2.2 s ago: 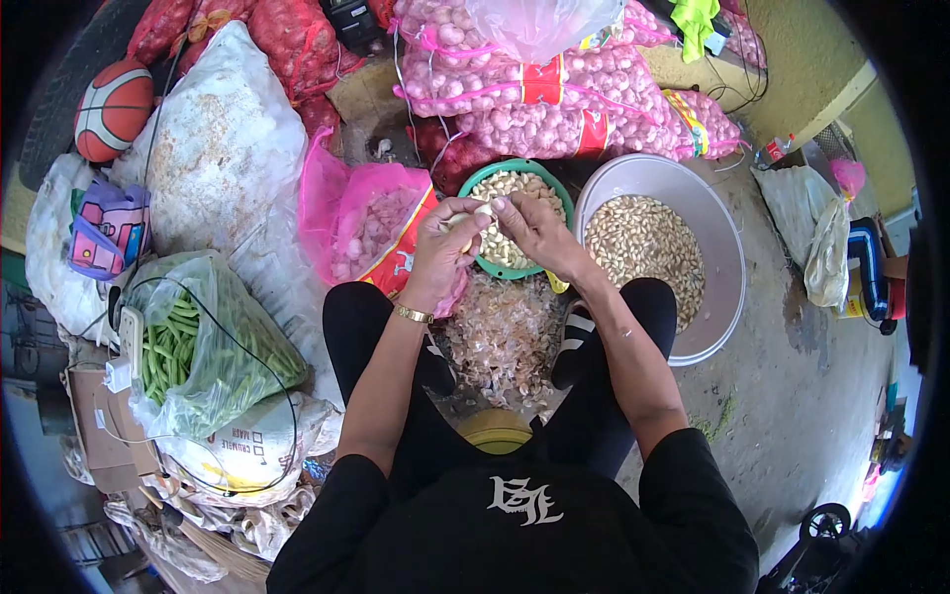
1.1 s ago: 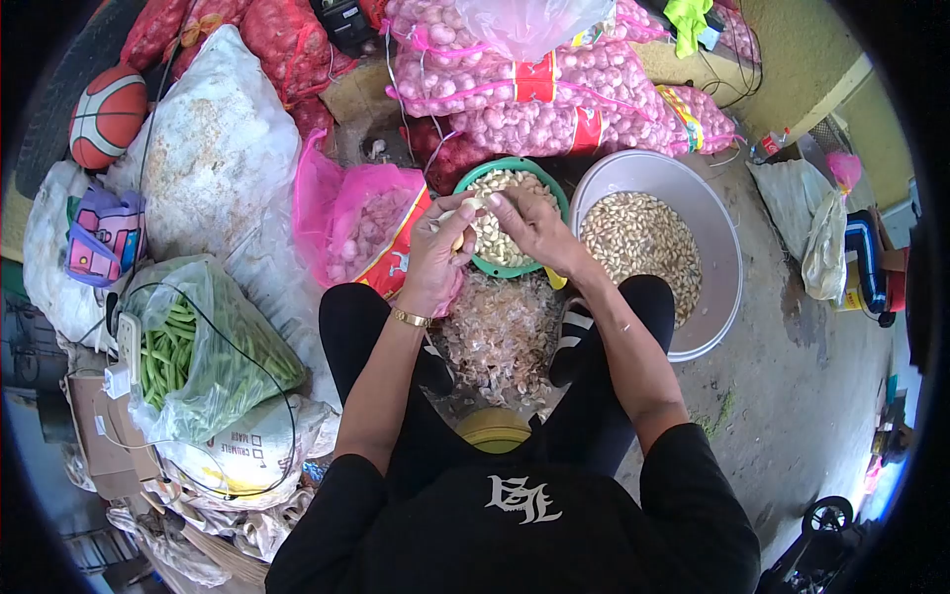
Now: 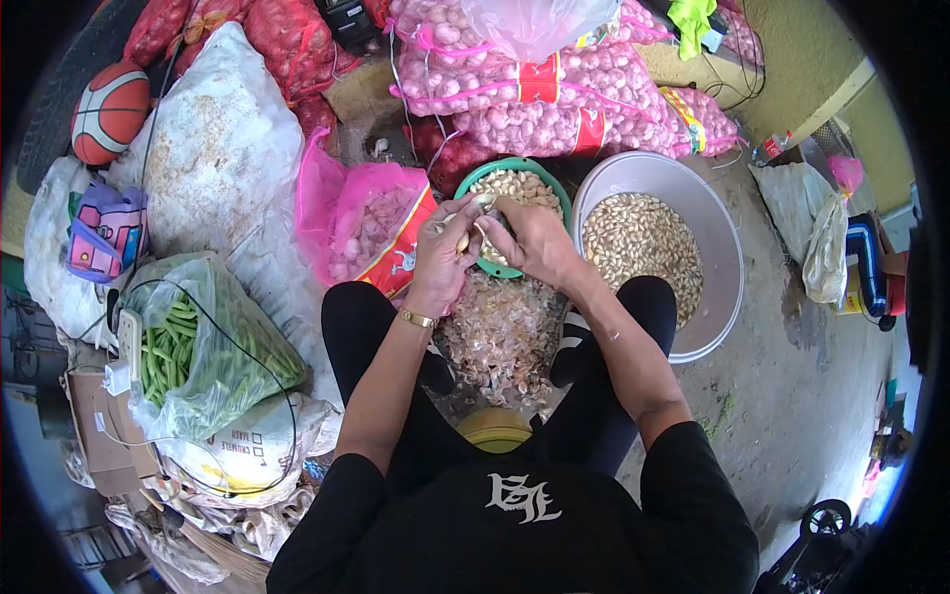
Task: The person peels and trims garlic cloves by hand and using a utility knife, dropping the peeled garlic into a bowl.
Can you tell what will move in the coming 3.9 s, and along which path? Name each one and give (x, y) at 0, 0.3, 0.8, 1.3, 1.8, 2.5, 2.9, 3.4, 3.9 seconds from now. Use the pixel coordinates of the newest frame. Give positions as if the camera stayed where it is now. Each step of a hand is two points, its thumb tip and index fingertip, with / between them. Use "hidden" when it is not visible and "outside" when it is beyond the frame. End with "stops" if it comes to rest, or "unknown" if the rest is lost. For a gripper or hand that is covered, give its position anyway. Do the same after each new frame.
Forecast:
yellow-green utility knife: (500, 220) (531, 218) (530, 210) (528, 219) (509, 253) (528, 221) (519, 217) (514, 217) (518, 206)
pale garlic clove: (484, 202) (480, 205) (491, 208) (482, 203) (450, 196) (476, 197) (486, 201) (478, 202) (476, 201)
tan unpeeled garlic cloves: (463, 242) (463, 244) (471, 250) (465, 244) (441, 230) (467, 240) (474, 242) (467, 239) (463, 232)
left hand: (469, 207)/(478, 198) (468, 209)/(478, 200) (483, 218)/(498, 212) (471, 209)/(486, 206) (436, 194)/(456, 192) (462, 202)/(472, 210) (475, 203)/(482, 211) (467, 202)/(474, 212) (461, 196)/(474, 203)
right hand: (485, 223)/(495, 212) (487, 212)/(499, 196) (491, 208)/(494, 206) (495, 219)/(499, 204) (499, 261)/(492, 248) (492, 216)/(496, 203) (496, 210)/(500, 201) (488, 213)/(490, 207) (489, 205)/(493, 204)

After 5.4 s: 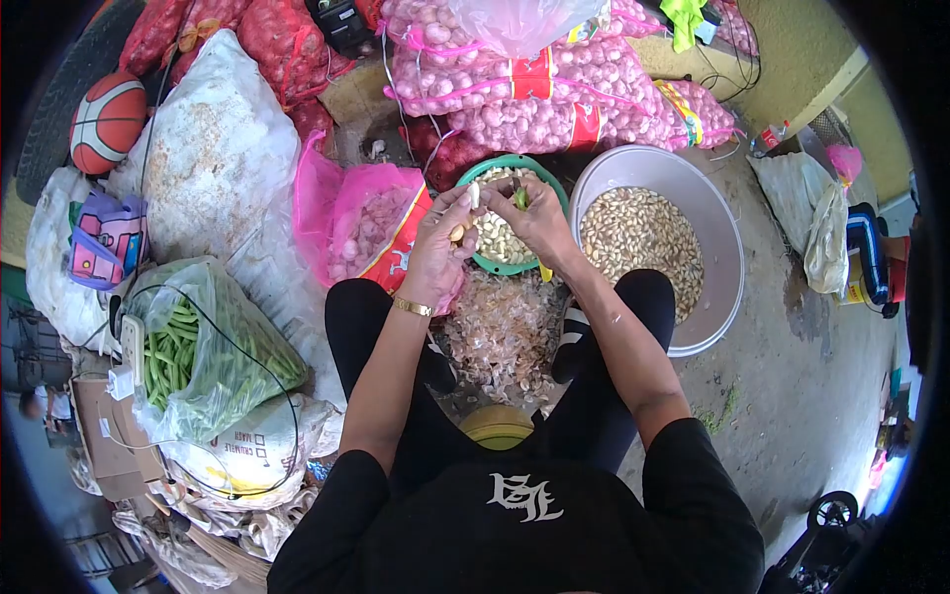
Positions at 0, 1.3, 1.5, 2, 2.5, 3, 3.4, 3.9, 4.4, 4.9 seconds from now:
yellow-green utility knife: (524, 205) (524, 200) (520, 201) (517, 224) (514, 263) (529, 211) (546, 191) (544, 191) (526, 251) (541, 209)
pale garlic clove: (473, 196) (484, 196) (486, 198) (458, 191) (455, 191) (476, 199) (475, 198) (477, 201) (463, 189) (491, 204)
left hand: (462, 197)/(472, 190) (479, 202)/(481, 198) (479, 205)/(482, 199) (451, 194)/(462, 195) (442, 194)/(461, 186) (464, 200)/(479, 200) (465, 201)/(475, 202) (470, 202)/(475, 204) (450, 193)/(464, 192) (488, 209)/(486, 196)
right hand: (487, 197)/(482, 193) (491, 191)/(494, 196) (494, 191)/(504, 193) (487, 223)/(499, 222) (497, 286)/(497, 272) (493, 208)/(498, 201) (510, 181)/(508, 178) (506, 184)/(506, 186) (506, 262)/(512, 253) (501, 196)/(496, 193)

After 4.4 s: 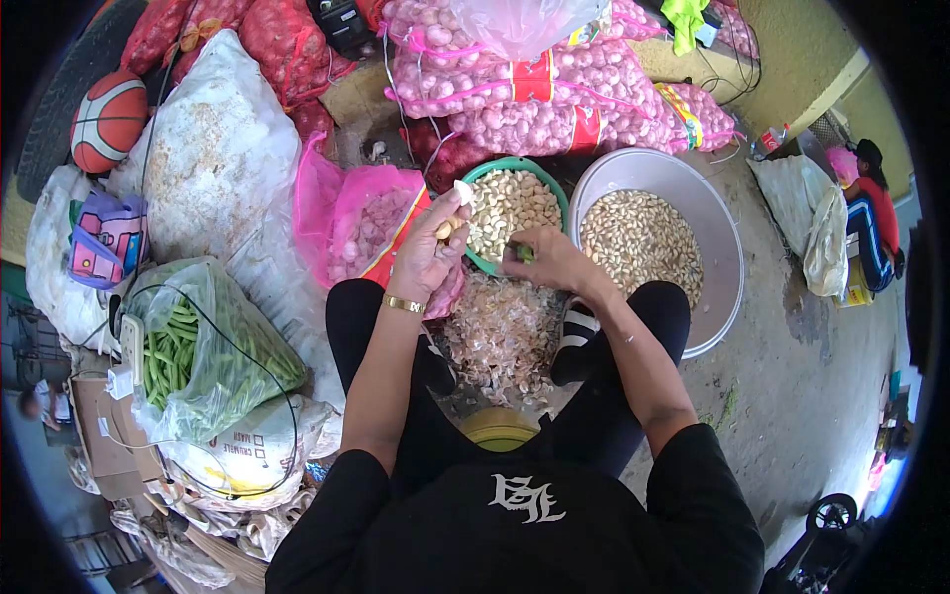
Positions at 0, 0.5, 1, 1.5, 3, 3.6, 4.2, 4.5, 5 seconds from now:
yellow-green utility knife: (525, 254) (542, 212) (539, 209) (537, 213) (519, 221) (515, 219) (508, 219) (506, 223) (506, 227)
pale garlic clove: (463, 192) (491, 206) (490, 202) (485, 198) (482, 214) (481, 215) (478, 212) (480, 214) (484, 218)
tan unpeeled garlic cloves: (445, 229) (468, 245) (476, 244) (467, 241) stops
left hand: (451, 196)/(464, 194) (488, 211)/(486, 198) (494, 212)/(494, 196) (480, 205)/(487, 191) (475, 204)/(484, 214) (477, 204)/(481, 215) (475, 204)/(484, 213) (477, 208)/(482, 218) (479, 210)/(484, 220)
right hand: (506, 265)/(511, 256) (501, 199)/(496, 195) (501, 193)/(500, 195) (499, 206)/(507, 195) (483, 237)/(513, 211) (482, 235)/(517, 212) (480, 235)/(512, 218) (481, 239)/(511, 224) (484, 239)/(505, 228)

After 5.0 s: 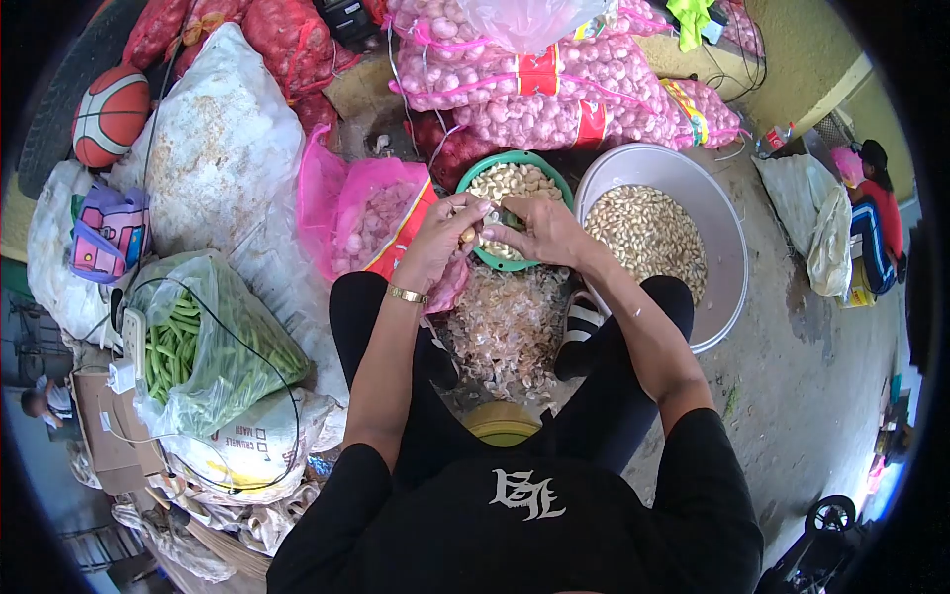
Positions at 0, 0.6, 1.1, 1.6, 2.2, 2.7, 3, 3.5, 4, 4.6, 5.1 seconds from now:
yellow-green utility knife: (512, 220) (508, 217) (514, 222) (577, 255) (507, 263) (523, 213) (524, 213) (522, 207) (516, 215) (515, 252) (532, 212)
pale garlic clove: (490, 211) (488, 209) (490, 212) (476, 198) (474, 197) (491, 208) (492, 209) (492, 206) (494, 207) (479, 195) (486, 203)
tan unpeeled garlic cloves: (468, 235) (469, 234) (472, 233) (454, 222) (452, 223) (466, 231) (467, 231) (468, 228) (471, 231) (456, 220) (466, 226)
left hand: (484, 202)/(490, 213) (484, 203)/(490, 213) (486, 201)/(491, 210) (463, 190)/(480, 189) (463, 190)/(476, 195) (482, 198)/(489, 208) (483, 199)/(489, 210) (483, 195)/(489, 205) (487, 197)/(492, 206) (468, 184)/(471, 195) (478, 191)/(480, 197)
right hand: (490, 232)/(511, 221) (489, 228)/(504, 215) (496, 232)/(520, 225) (489, 279)/(507, 262) (492, 279)/(496, 256) (496, 230)/(519, 207) (497, 231)/(523, 209) (492, 226)/(522, 203) (491, 230)/(510, 212) (500, 270)/(514, 244) (500, 217)/(504, 207)

